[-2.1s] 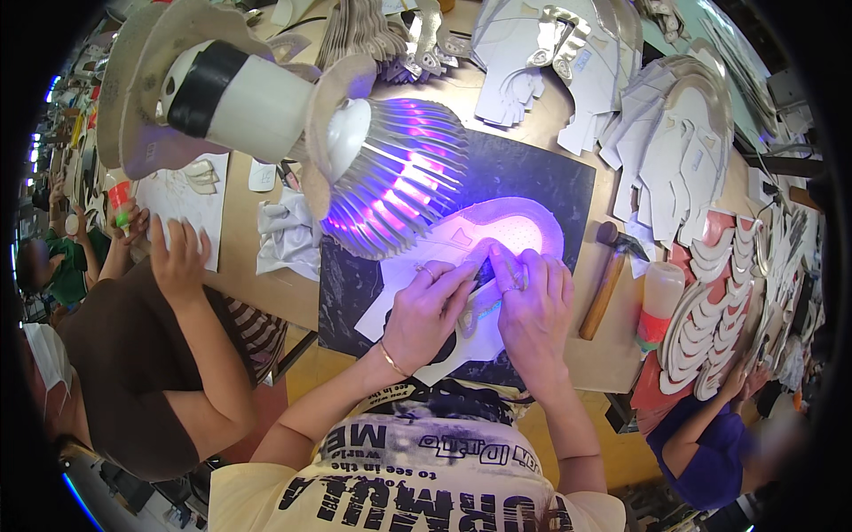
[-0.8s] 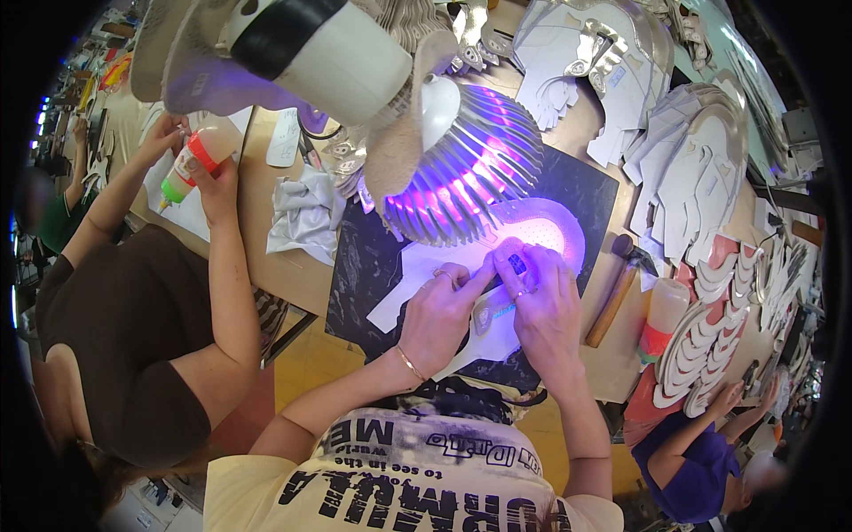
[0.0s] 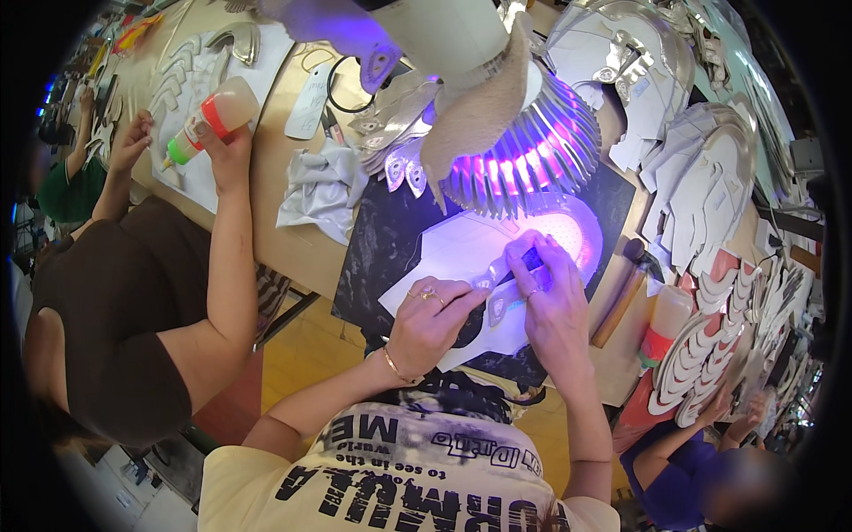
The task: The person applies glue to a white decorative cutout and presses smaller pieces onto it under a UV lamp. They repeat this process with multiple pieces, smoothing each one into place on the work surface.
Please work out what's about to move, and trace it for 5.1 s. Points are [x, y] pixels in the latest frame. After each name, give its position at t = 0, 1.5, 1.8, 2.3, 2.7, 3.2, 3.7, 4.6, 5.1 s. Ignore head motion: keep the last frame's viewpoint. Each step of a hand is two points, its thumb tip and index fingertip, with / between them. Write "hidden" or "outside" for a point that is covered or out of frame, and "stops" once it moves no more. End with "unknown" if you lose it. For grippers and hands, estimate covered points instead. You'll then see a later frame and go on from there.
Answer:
white shoe upper cutout: [495, 270] [501, 272] [502, 269] [505, 265] [506, 264] [508, 255] [512, 219] [551, 234] [549, 241]
silver U-shaped eyelet trim: [510, 277] [523, 266] [524, 266] [525, 261] [522, 261] [521, 257] [517, 224] [540, 229] [524, 252]
left hand: [466, 309]/[480, 290] [461, 317]/[475, 286] [461, 317]/[473, 284] [456, 313]/[469, 289] [456, 309]/[463, 279] [457, 279]/[468, 249] [479, 178]/[471, 170] [511, 181]/[521, 158] [491, 227]/[493, 214]
right hand: [535, 290]/[511, 250] [495, 322]/[483, 286] [484, 322]/[481, 284] [483, 318]/[482, 278] [492, 317]/[481, 281] [477, 304]/[490, 270] [568, 252]/[596, 229] [569, 223]/[576, 206] [539, 242]/[542, 224]

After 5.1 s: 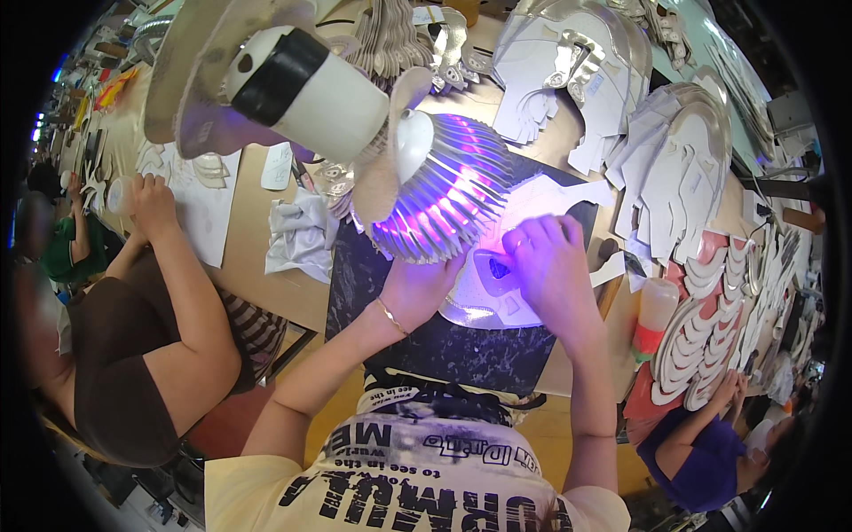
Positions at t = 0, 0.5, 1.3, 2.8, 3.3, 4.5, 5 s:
white shoe upper cutout: [519, 255] [514, 252] [511, 250] [521, 255] [500, 266] stops
silver U-shaped eyelet trim: [497, 269] [493, 268] [490, 261] [500, 267] [482, 281] stops
left hand: [462, 249]/[463, 237] [450, 270]/[459, 248] [454, 292]/[477, 261] [469, 281]/[490, 246] [432, 308]/[466, 274] [440, 306]/[471, 275] [450, 300]/[470, 267]
right hand: [509, 257]/[510, 240] [500, 271]/[509, 260] [489, 260]/[504, 259] [501, 251]/[525, 250] [489, 293]/[494, 279] [489, 272]/[501, 269] [489, 265]/[498, 261]

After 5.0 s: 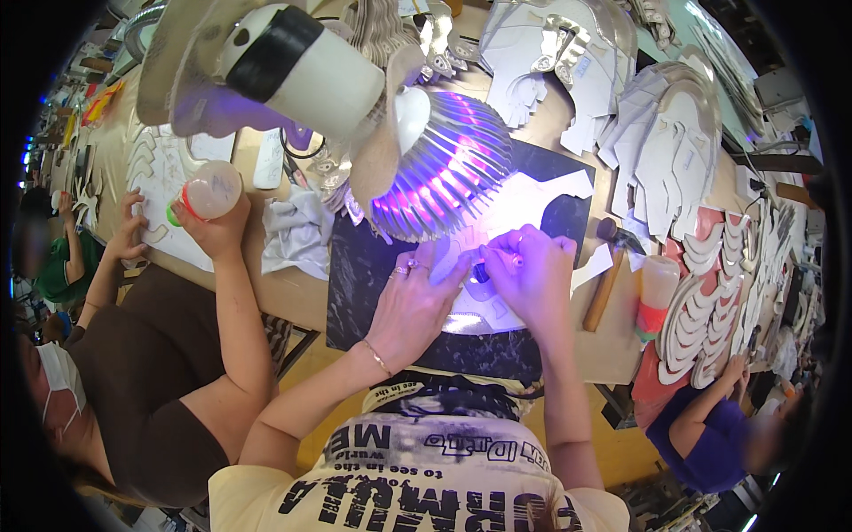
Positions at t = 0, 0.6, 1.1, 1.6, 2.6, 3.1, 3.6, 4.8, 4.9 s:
silver U-shaped eyelet trim: [485, 266] [494, 263] [496, 256] [505, 261] [519, 251] stops
left hand: [451, 290]/[469, 255] [473, 287]/[480, 247] [465, 286]/[484, 244] [465, 289]/[485, 251] [469, 284]/[498, 246] [487, 288]/[518, 240] [484, 292]/[511, 242] [490, 278]/[499, 241] [491, 278]/[501, 239]
right hand: [487, 251]/[496, 247] [505, 260]/[512, 252] [505, 253]/[507, 248] [521, 256]/[531, 239] [527, 251]/[539, 240] [525, 256]/[530, 235] [525, 258]/[528, 233] [537, 260]/[537, 222] [537, 262]/[540, 225]

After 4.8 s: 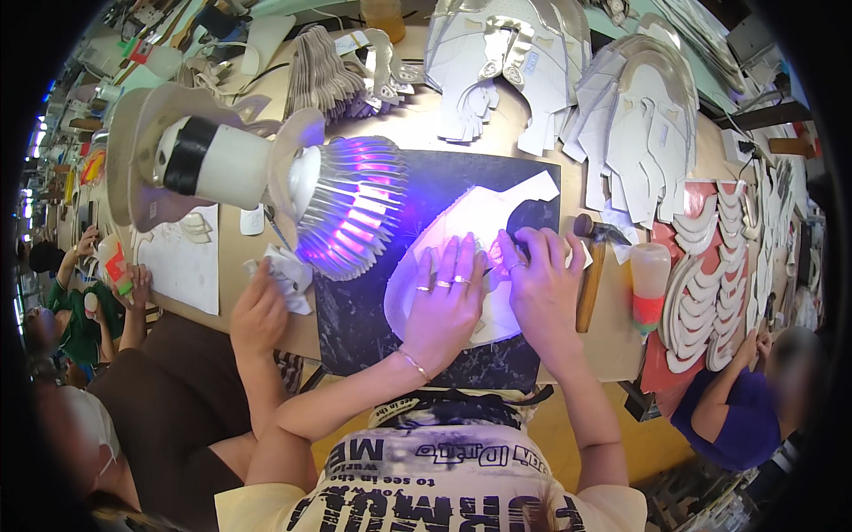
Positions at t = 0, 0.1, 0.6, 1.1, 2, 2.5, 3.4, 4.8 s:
white shoe upper cutout: [473, 269] [472, 269] [484, 263] [476, 269] [473, 222] [478, 219] stops
silver U-shaped eyelet trim: [489, 263] [487, 263] [468, 221] stops
wooden-handled hammer: [591, 273] [591, 273] [591, 273] [591, 273] [599, 289] [529, 272] [517, 237] [502, 270]
left hand: [472, 292]/[475, 255] [473, 292]/[477, 253] [453, 302]/[437, 249] [403, 276]/[413, 227] [484, 298]/[484, 249] [481, 297]/[493, 257] [482, 294]/[493, 255] [447, 304]/[464, 270]
right hand: [515, 268]/[509, 230] [515, 271]/[512, 233] [545, 257]/[530, 223] [576, 235]/[582, 208] [579, 276]/[591, 247] [529, 278]/[523, 238] [514, 237]/[513, 188] [505, 284]/[497, 234]

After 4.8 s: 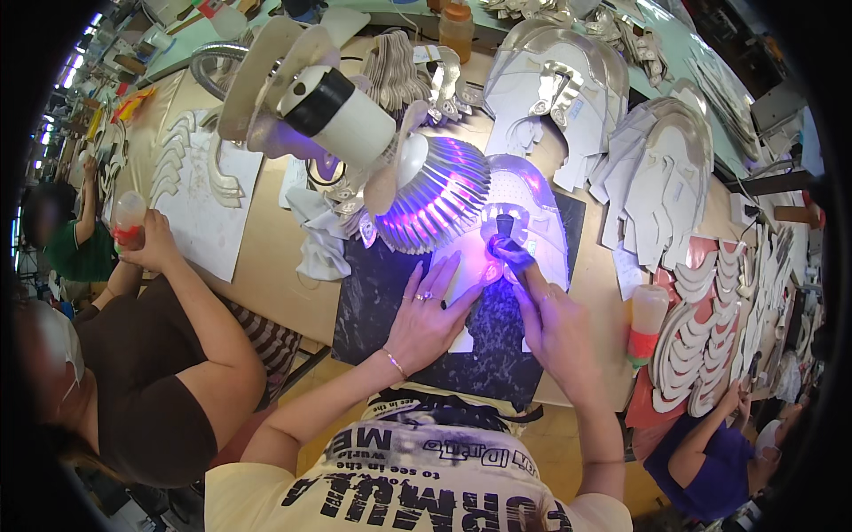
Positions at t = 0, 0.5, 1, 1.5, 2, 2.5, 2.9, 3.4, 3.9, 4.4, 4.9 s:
white shoe upper cutout: [505, 242] [505, 242] [501, 237] [499, 234] [497, 247] [518, 200] [562, 109] stops
silver U-shaped eyelet trim: [501, 234] [501, 234] [501, 234] [501, 234] [501, 234] [534, 197] [570, 105] stops
white shoe upper cutout: [667, 184] [667, 184] [667, 184] [667, 184] [667, 184] [667, 184] [663, 179] [702, 235] [510, 277] stops
wooden-handled hammer: [531, 279] [534, 294] [534, 282] [540, 265] [604, 306] [615, 333] stops
glue squeeze bottle with red band: [644, 325] [644, 325] [644, 325] [644, 325] [644, 325] [644, 325] [644, 325] [644, 325] [644, 325] [657, 320] [655, 287]
left hand: [462, 311]/[485, 282] [462, 311]/[488, 274] [460, 310]/[485, 273] [458, 312]/[484, 277] [463, 303]/[453, 259] [451, 290]/[435, 265] [457, 300]/[445, 255] [457, 295]/[454, 255] [425, 275]/[421, 250] [466, 330]/[482, 299] unknown
right hand: [522, 299]/[524, 252] [526, 309]/[533, 265] [521, 296]/[526, 248] [536, 281]/[538, 240] [600, 290]/[634, 277] [563, 212]/[581, 194] [662, 128]/[693, 120] [739, 208]/[743, 204] [638, 269]/[678, 256] [631, 318]/[654, 315] [615, 279]/[642, 261]

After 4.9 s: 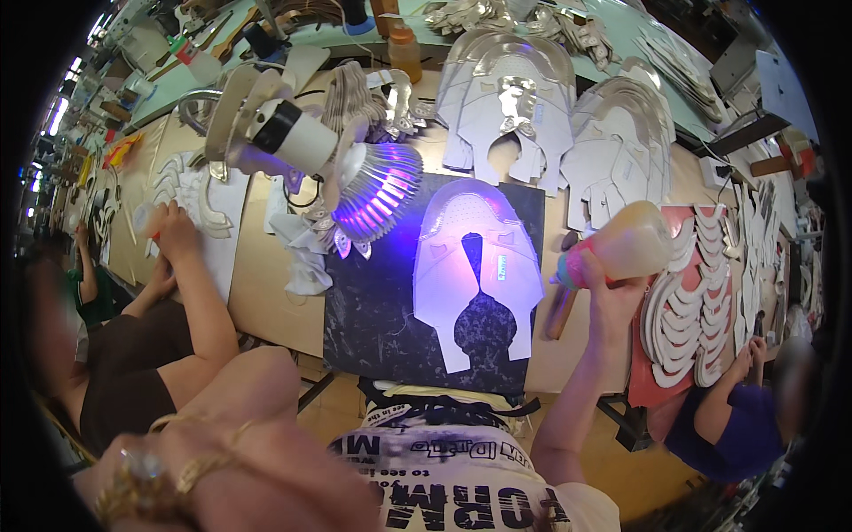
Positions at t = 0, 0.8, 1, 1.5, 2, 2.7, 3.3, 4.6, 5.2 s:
glue squeeze bottle with red band: [616, 250] [566, 221] [541, 211] [552, 200] [527, 198] [523, 245] [539, 249] [509, 223] [522, 254]
right hand: [581, 254]/[607, 234] [515, 231]/[540, 210] [497, 220]/[523, 201] [522, 202]/[541, 190] [501, 202]/[517, 189] [493, 256]/[514, 239] [516, 247]/[542, 226] [480, 234]/[499, 221] [491, 262]/[511, 242]

